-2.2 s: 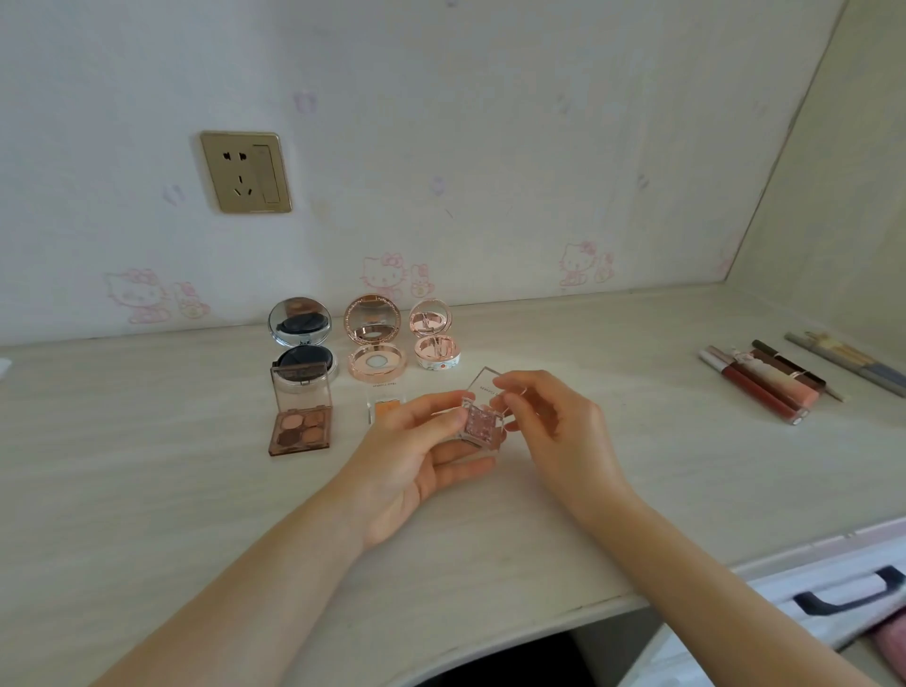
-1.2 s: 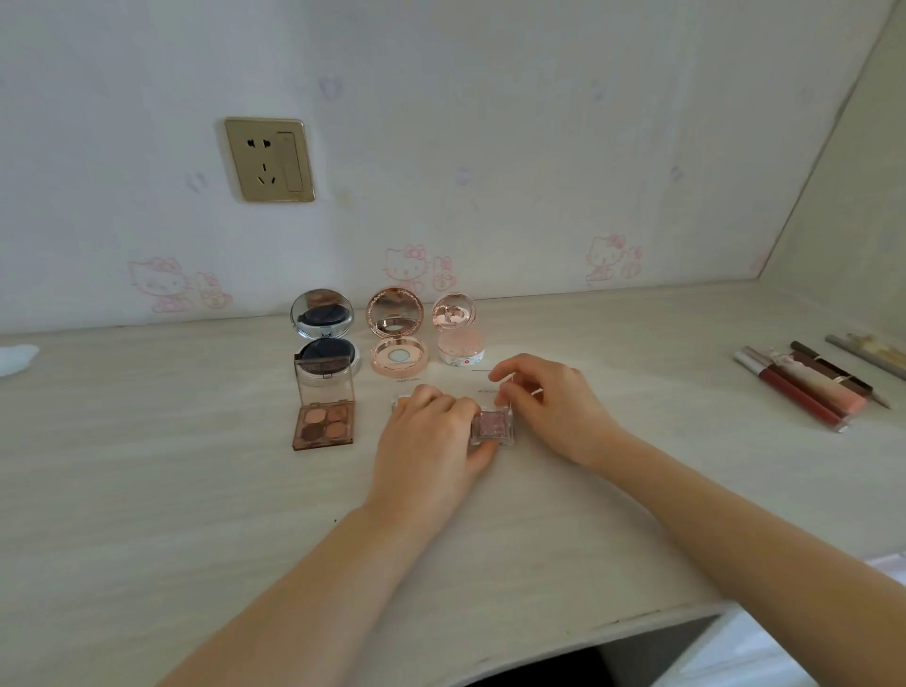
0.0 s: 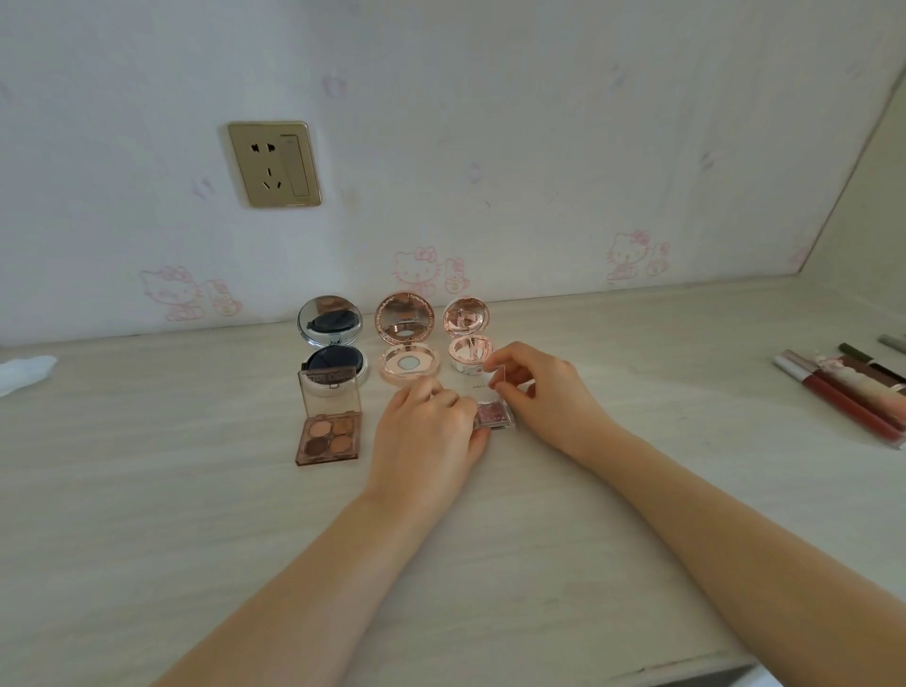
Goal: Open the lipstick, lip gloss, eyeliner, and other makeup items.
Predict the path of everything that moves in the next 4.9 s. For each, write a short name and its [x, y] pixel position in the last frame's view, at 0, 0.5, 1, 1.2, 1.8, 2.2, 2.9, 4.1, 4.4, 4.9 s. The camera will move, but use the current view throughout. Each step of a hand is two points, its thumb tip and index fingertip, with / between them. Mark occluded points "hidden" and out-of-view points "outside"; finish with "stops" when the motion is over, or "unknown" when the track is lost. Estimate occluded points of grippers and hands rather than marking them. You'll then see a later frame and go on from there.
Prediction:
brown lipstick: [857, 362] [857, 362] [857, 362] [857, 362] [857, 362] [869, 370] [852, 301] [444, 395] [404, 435] [421, 440]
brown lipstick cap: outside outside outside outside outside [900, 393] [896, 330] [487, 372] [443, 426] [472, 438]
left hand: [478, 436]/[464, 433] [486, 431]/[476, 438] [676, 458]/[664, 458] [769, 446]/[762, 433] [866, 380]/[873, 379] [872, 364]/[846, 368] [861, 298]/[830, 277] [480, 396]/[488, 366] [435, 444]/[444, 410] [429, 465]/[434, 431]
right hand: [503, 384]/[484, 369] [554, 394]/[532, 370] [761, 441]/[730, 402] [851, 448]/[820, 412] outside outside/[905, 381] outside [520, 393]/[506, 371] [470, 413]/[463, 417] [468, 442]/[452, 435]

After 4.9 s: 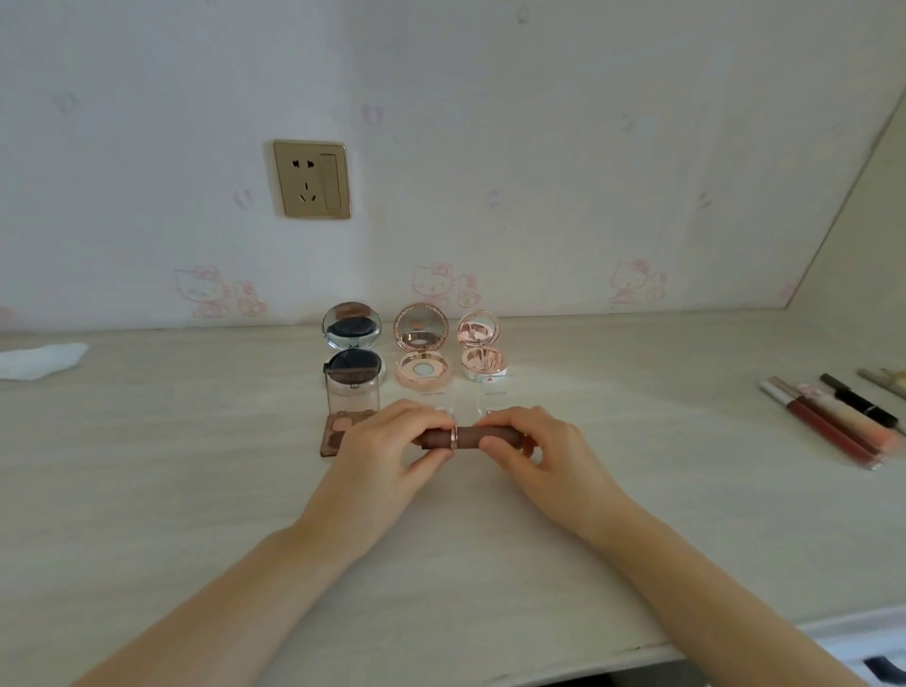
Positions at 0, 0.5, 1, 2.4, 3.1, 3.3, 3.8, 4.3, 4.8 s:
brown lipstick: [439, 438] [448, 458] [427, 462] [455, 412] [563, 333] [561, 340] [543, 334] stops
brown lipstick cap: [487, 438] [479, 443] [474, 443] [528, 397] [600, 343] [587, 347] [566, 341] [558, 338] [559, 338]
left hand: [446, 461]/[453, 429] [466, 467]/[463, 446] [475, 463]/[458, 450] [458, 417]/[468, 415] [575, 338]/[564, 329] [570, 347]/[560, 336] [548, 339]/[539, 330] [541, 336]/[538, 330] [544, 326]/[535, 313]
right hand: [483, 441]/[470, 433] [472, 454]/[469, 434] [473, 451]/[467, 433] [533, 400]/[520, 372] [596, 355]/[592, 336] [589, 357]/[581, 338] [566, 352]/[560, 340] [557, 349]/[556, 335] [563, 350]/[566, 328]

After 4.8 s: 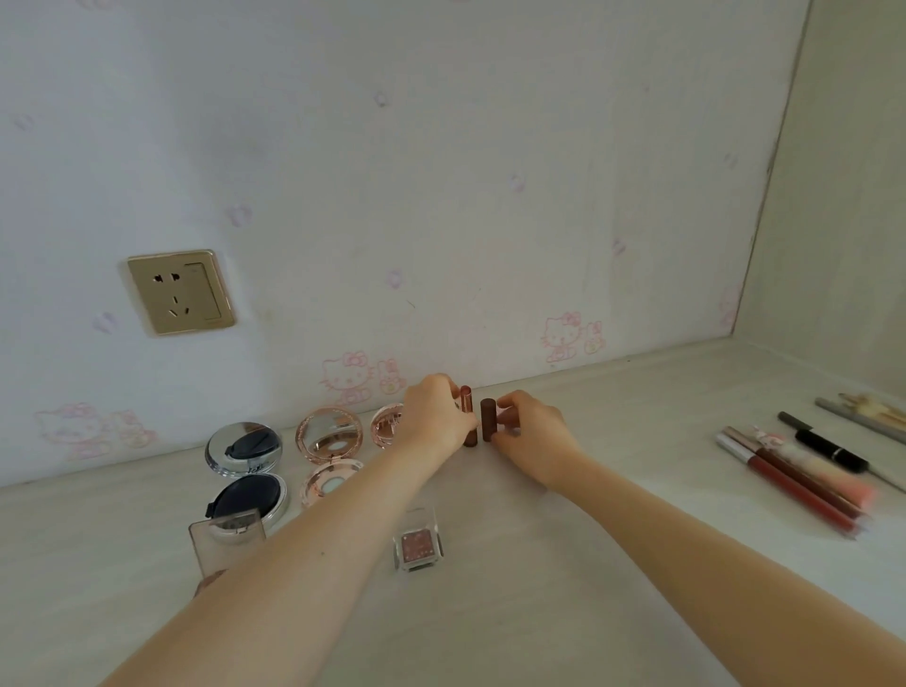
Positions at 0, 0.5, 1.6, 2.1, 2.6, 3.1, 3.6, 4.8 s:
black lipstick: [851, 460] [851, 460] [850, 459] [846, 433] [845, 401] [599, 456] [316, 549] hidden
black lipstick cap: [815, 442] [815, 442] [823, 442] [810, 418] [799, 379] [571, 416] [341, 519] [327, 638]
left hand: [467, 411]/[457, 396] [495, 416]/[499, 391] [809, 430]/[806, 424] [804, 416]/[800, 393] [820, 399]/[785, 374] [587, 434]/[583, 432] [338, 545]/[340, 530] [308, 662]/[298, 656]
right hand: [496, 431]/[498, 404] [592, 462]/[584, 431] [851, 451]/[845, 427] [851, 433]/[844, 417] [840, 407]/[834, 390] [590, 462]/[595, 448] [366, 574]/[365, 512] [334, 646]/[296, 640]

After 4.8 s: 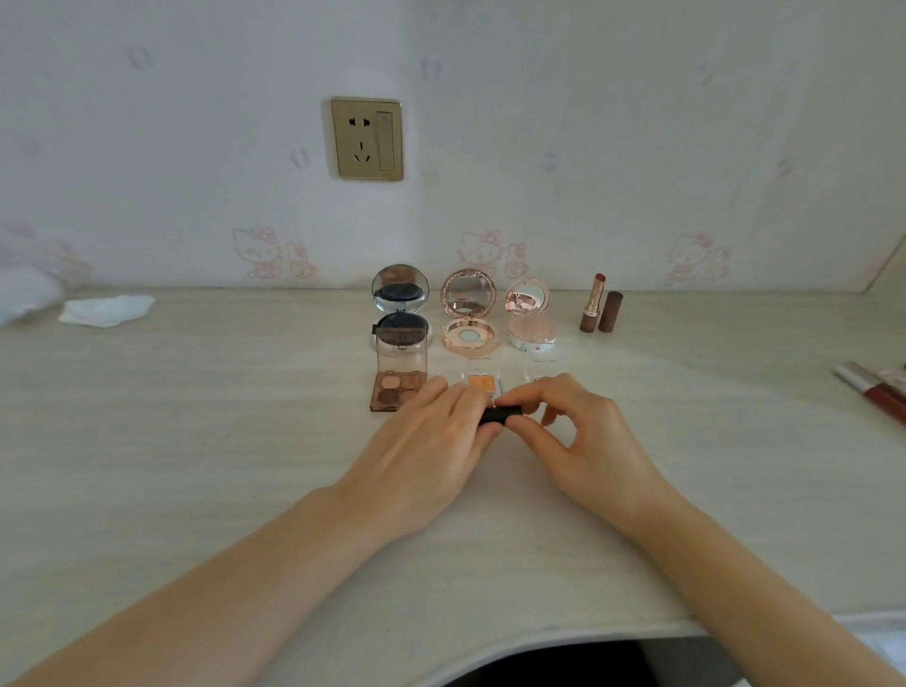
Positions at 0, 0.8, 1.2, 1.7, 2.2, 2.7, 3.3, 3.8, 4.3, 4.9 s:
black lipstick: hidden hidden [474, 414] [474, 407] [458, 381] [531, 337] [627, 304] [598, 332] stops
black lipstick cap: [501, 414] [498, 416] [504, 411] [530, 383] [546, 381] [604, 337] [653, 319] [632, 334] [622, 334] [620, 334]
left hand: [494, 420]/[473, 424] [498, 427]/[477, 422] [476, 415]/[493, 388] [485, 414]/[491, 385] [448, 383]/[476, 392] [538, 339]/[543, 348] [643, 293]/[638, 305] [618, 330]/[606, 322] [610, 339]/[599, 324] [605, 329]/[601, 321]
right hand: [508, 418]/[492, 401] [505, 422]/[488, 401] [512, 420]/[502, 387] [541, 382]/[530, 360] [547, 378]/[547, 348] [591, 346]/[601, 327] [643, 323]/[649, 314] [627, 340]/[624, 323] [618, 339]/[617, 319] [628, 343]/[626, 321]

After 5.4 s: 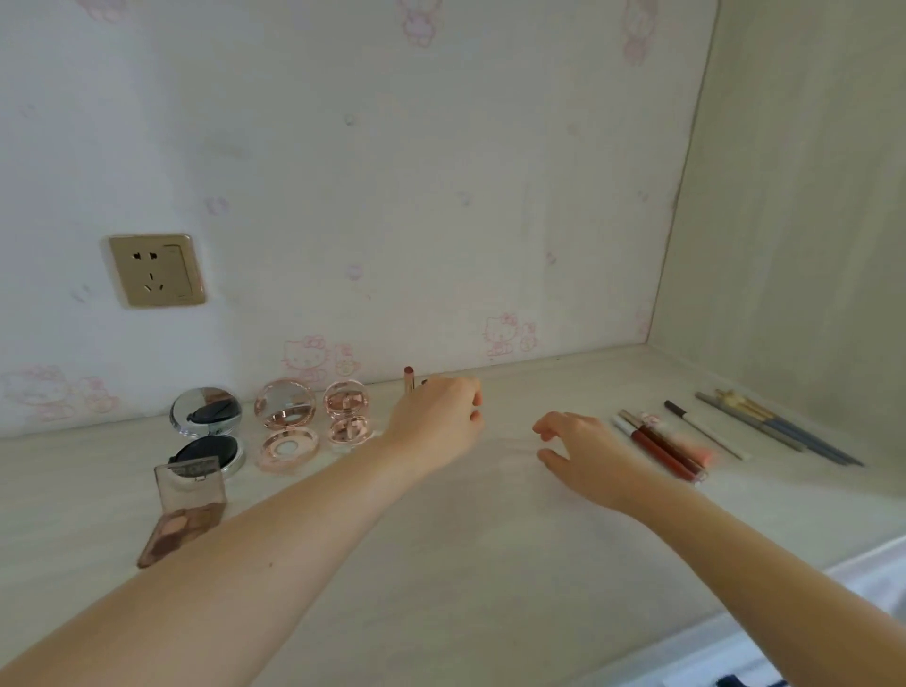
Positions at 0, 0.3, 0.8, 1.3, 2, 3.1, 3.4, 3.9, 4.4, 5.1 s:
peach lip gloss with ornate cap: [678, 438] [678, 438] [678, 438] [678, 436] [621, 386] [269, 479] [288, 512] [290, 528] [286, 532] [284, 533]
left hand: [472, 407]/[477, 402] [570, 443]/[577, 434] [641, 408]/[634, 396] [653, 406]/[640, 401] [605, 367]/[591, 363] [280, 481]/[279, 453] [283, 529]/[302, 496] [286, 546]/[279, 513] [286, 541]/[294, 510] [281, 541]/[287, 508]
right hand: [539, 444]/[532, 421] [646, 446]/[636, 436] [696, 435]/[692, 431] [694, 431]/[697, 440] [640, 400]/[651, 406] [326, 489]/[331, 470] [306, 505]/[309, 493] [316, 519]/[313, 510] [308, 540]/[302, 520] [313, 540]/[306, 515]

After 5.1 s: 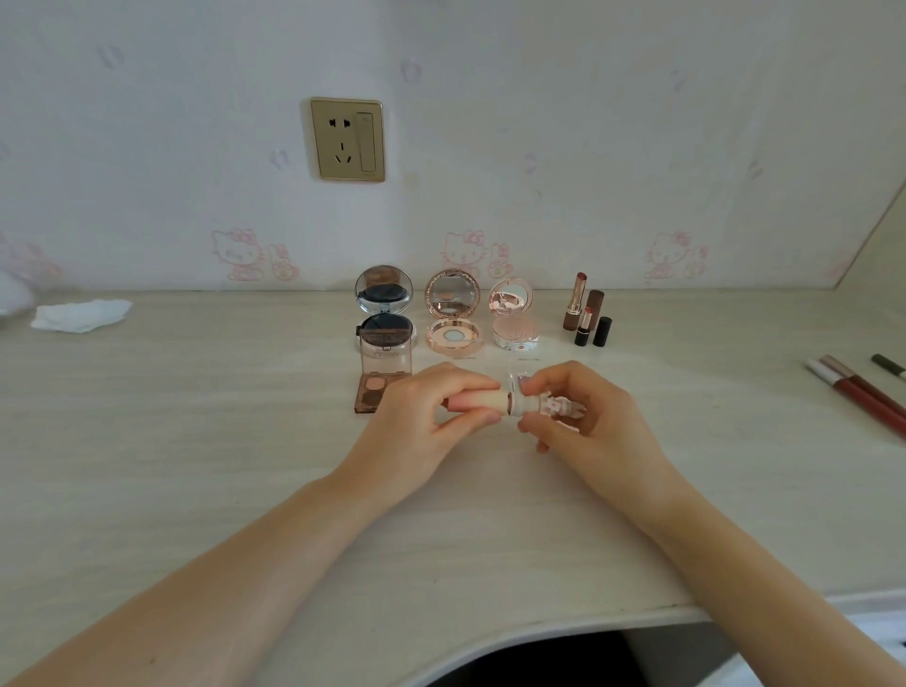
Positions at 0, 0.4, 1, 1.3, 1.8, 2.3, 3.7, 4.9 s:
peach lip gloss with ornate cap: [507, 404] [513, 404] [511, 398] [508, 402] [506, 401] [510, 401] [608, 381] [590, 389]
left hand: [495, 412]/[500, 383] [504, 404]/[507, 390] [498, 400]/[503, 384] [498, 397]/[499, 396] [505, 400]/[495, 399] [505, 401]/[502, 402] [633, 419]/[636, 406] [623, 429]/[620, 419]
right hand: [523, 417]/[524, 392] [522, 412]/[522, 393] [524, 407]/[528, 378] [531, 399]/[526, 395] [530, 398]/[536, 373] [536, 394]/[541, 368] [595, 344]/[583, 355] [567, 353]/[571, 359]

